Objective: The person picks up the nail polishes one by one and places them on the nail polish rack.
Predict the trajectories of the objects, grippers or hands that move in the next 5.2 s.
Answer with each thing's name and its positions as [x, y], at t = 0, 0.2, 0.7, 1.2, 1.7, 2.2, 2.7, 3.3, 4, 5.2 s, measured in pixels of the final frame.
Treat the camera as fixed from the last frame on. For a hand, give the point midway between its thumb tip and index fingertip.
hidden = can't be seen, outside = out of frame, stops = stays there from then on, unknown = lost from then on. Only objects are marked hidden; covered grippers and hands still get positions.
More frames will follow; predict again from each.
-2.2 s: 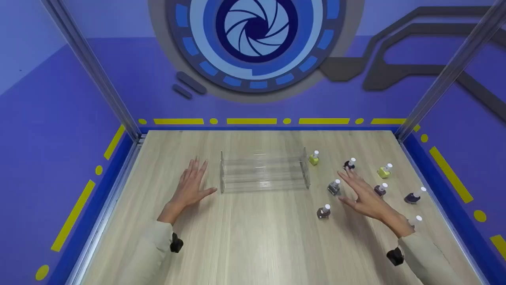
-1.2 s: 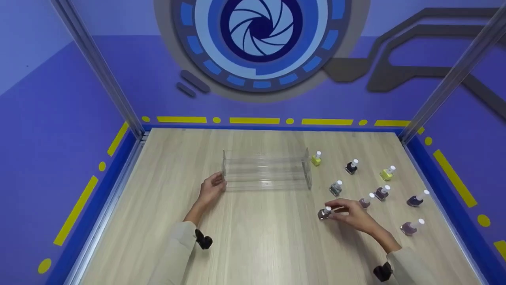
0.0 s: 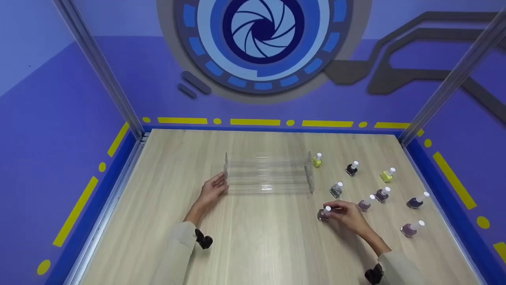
dark brown nail polish bottle: [324, 213] [325, 212] [319, 200] [300, 185] [277, 176] [267, 166] [257, 158] [252, 157] stops
right hand: [328, 212] [329, 211] [322, 199] [303, 185] [279, 175] [269, 165] [259, 158] [255, 156] [251, 156] [322, 163]

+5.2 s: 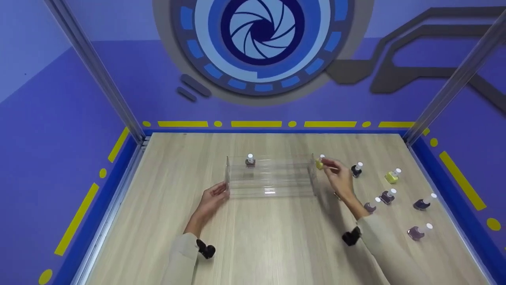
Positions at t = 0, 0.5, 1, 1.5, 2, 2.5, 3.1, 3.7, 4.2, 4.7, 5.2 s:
gray nail polish bottle: [340, 193] [340, 193] [340, 192] [341, 192] [339, 188] [337, 182] [324, 175] [294, 173] [274, 171] [256, 170] [250, 175]
right hand: [325, 165] [346, 182] [346, 189] [346, 189] [345, 186] [342, 180] [328, 174] [298, 172] [278, 169] [259, 168] [253, 174]

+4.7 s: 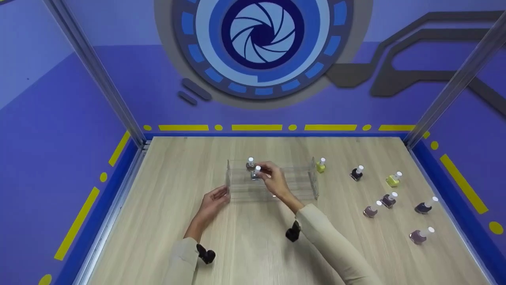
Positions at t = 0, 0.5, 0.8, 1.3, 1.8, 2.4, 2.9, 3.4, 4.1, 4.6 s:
dark purple nail polish bottle: [389, 200] [389, 200] [389, 200] [389, 200] [389, 200] [389, 200] [389, 200] [389, 200] [389, 199] [380, 180]
right hand: [259, 172] [253, 177] [254, 179] [259, 178] [292, 174] [360, 180] [395, 187] [396, 197] [396, 196] [386, 177]

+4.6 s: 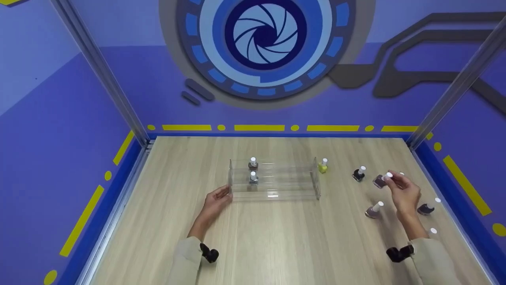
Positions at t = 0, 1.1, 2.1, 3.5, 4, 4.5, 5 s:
dark purple nail polish bottle: [382, 180] [306, 184] [262, 188] [253, 193] stops
right hand: [388, 178] [311, 182] [267, 186] [256, 192] [279, 191] [330, 190] [382, 196]

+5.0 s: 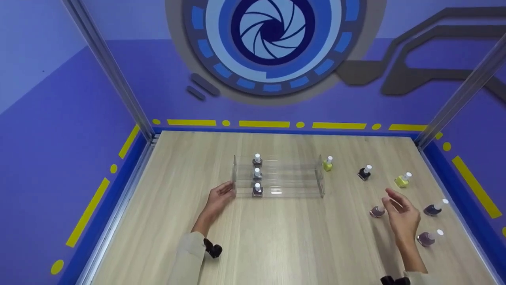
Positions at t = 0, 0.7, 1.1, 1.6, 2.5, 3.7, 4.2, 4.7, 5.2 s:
mauve pink nail polish bottle: [377, 211] [378, 210] [378, 209] [377, 205] [377, 181] [332, 161] [308, 158] [292, 156] [279, 158]
right hand: [388, 196] [385, 208] [385, 207] [383, 202] [384, 179] [336, 159] [313, 158] [296, 156] [281, 158]

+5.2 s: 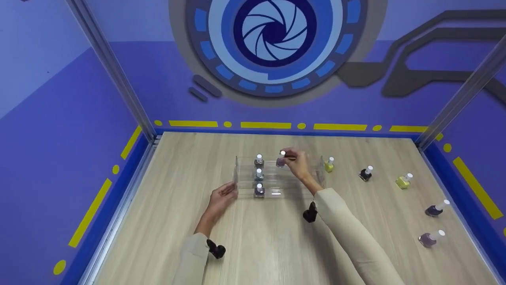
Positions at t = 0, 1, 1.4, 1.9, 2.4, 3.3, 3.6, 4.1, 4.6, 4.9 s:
right hand: [283, 159] [282, 160] [286, 160] [286, 160] [299, 156] [342, 179] [362, 191] [421, 200] [440, 218] [440, 226]

